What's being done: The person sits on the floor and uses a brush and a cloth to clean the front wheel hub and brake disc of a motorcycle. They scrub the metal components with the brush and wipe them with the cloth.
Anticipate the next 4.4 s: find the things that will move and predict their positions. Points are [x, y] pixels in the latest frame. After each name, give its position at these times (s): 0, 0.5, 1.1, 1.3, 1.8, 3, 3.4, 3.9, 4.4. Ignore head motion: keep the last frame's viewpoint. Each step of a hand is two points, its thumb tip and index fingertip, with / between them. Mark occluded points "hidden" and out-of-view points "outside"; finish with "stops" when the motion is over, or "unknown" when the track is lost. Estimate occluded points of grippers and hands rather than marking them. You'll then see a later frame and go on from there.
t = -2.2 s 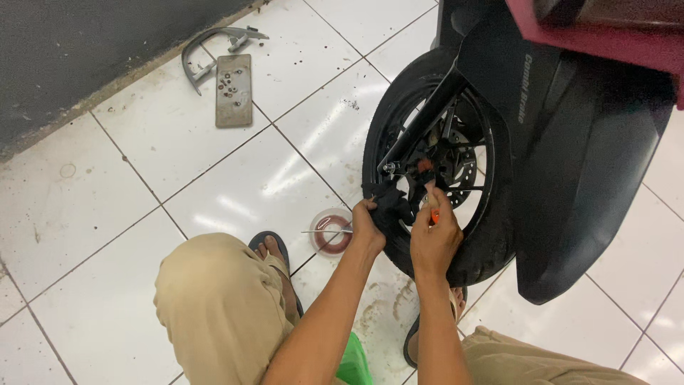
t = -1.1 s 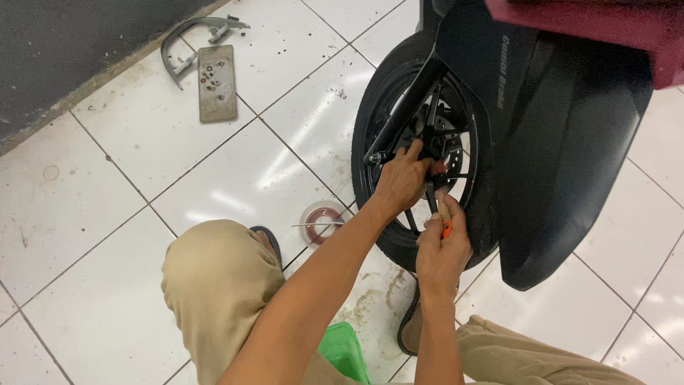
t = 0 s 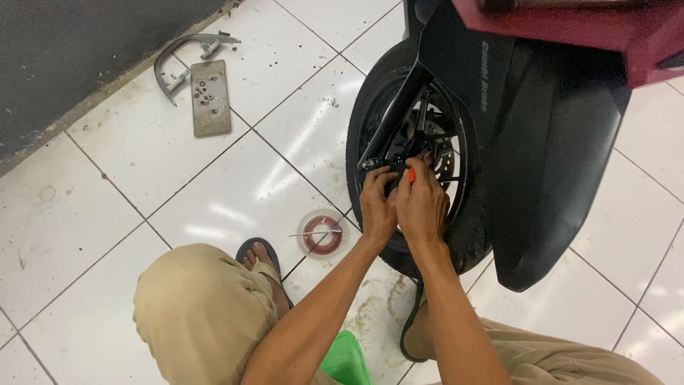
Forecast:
small brush with orange-tipped handle: [417, 167] [424, 232] [436, 229] [434, 236] [435, 228] [403, 208] [391, 196] [396, 192] [412, 197]
black cloth: [392, 175] [413, 147] [418, 167] [418, 153] [401, 185] [380, 195] [377, 196] [384, 195] [389, 186]
left hand: [396, 185]/[398, 176] [417, 181]/[435, 155] [401, 164]/[423, 145] [432, 172]/[447, 165] [387, 179]/[395, 173] [375, 201]/[372, 188] [372, 191]/[369, 182] [382, 180]/[376, 177] [392, 185]/[385, 176]
right hand: [407, 171]/[408, 161] [421, 240]/[423, 228] [437, 241]/[438, 231] [432, 240]/[433, 230] [437, 241]/[440, 228] [404, 222]/[408, 205] [392, 204]/[394, 194] [398, 201]/[399, 190] [414, 213]/[419, 198]

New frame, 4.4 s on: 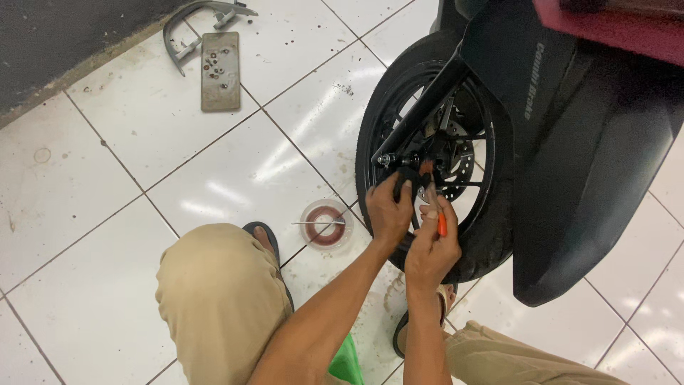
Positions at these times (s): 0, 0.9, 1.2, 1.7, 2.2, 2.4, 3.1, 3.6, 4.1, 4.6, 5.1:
small brush with orange-tipped handle: [433, 198] [444, 202] [440, 205] [422, 208] [412, 205] [413, 210] [421, 218] [423, 228] [430, 226] [422, 226] [416, 218]
black cloth: [406, 183] [414, 177] [403, 179] [385, 190] [388, 207] [394, 195] [397, 185] [416, 190] [416, 181] [396, 197] [402, 199]
left hand: [409, 182]/[402, 172] [409, 188]/[412, 171] [393, 174]/[395, 165] [376, 189]/[381, 183] [372, 195]/[375, 188] [383, 186]/[383, 175] [393, 186]/[388, 178] [416, 212]/[425, 196] [412, 199]/[426, 190] [391, 207]/[395, 177] [404, 204]/[405, 199]
right hand: [434, 214]/[440, 200] [446, 221]/[454, 205] [440, 223]/[447, 207] [423, 218]/[428, 208] [410, 214]/[413, 201] [406, 218]/[414, 209] [417, 227]/[421, 221] [419, 234]/[425, 230] [424, 234]/[431, 227] [416, 235]/[420, 228] [413, 228]/[416, 219]

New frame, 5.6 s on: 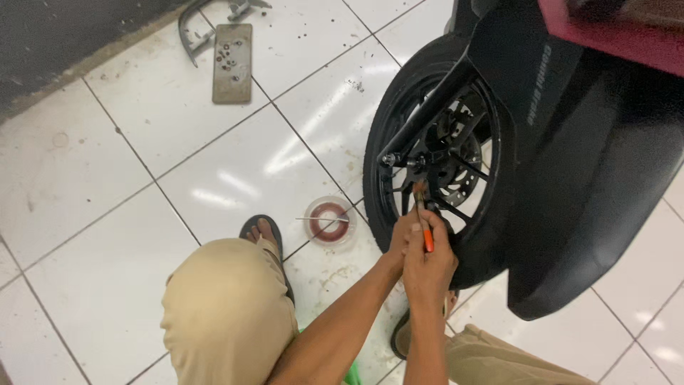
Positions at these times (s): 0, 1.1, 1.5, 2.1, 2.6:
small brush with orange-tipped handle: [423, 216] [443, 202] [449, 205] [472, 224] [455, 223]
black cloth: hidden [409, 184] [432, 173] [436, 166] [426, 182]
left hand: [426, 215]/[427, 210] [410, 188]/[409, 170] [426, 188]/[424, 157] [460, 194]/[463, 185] [411, 177]/[416, 174]
right hand: [419, 227]/[420, 215] [436, 207]/[445, 196] [446, 210]/[452, 199] [462, 235]/[475, 224] [447, 235]/[460, 221]

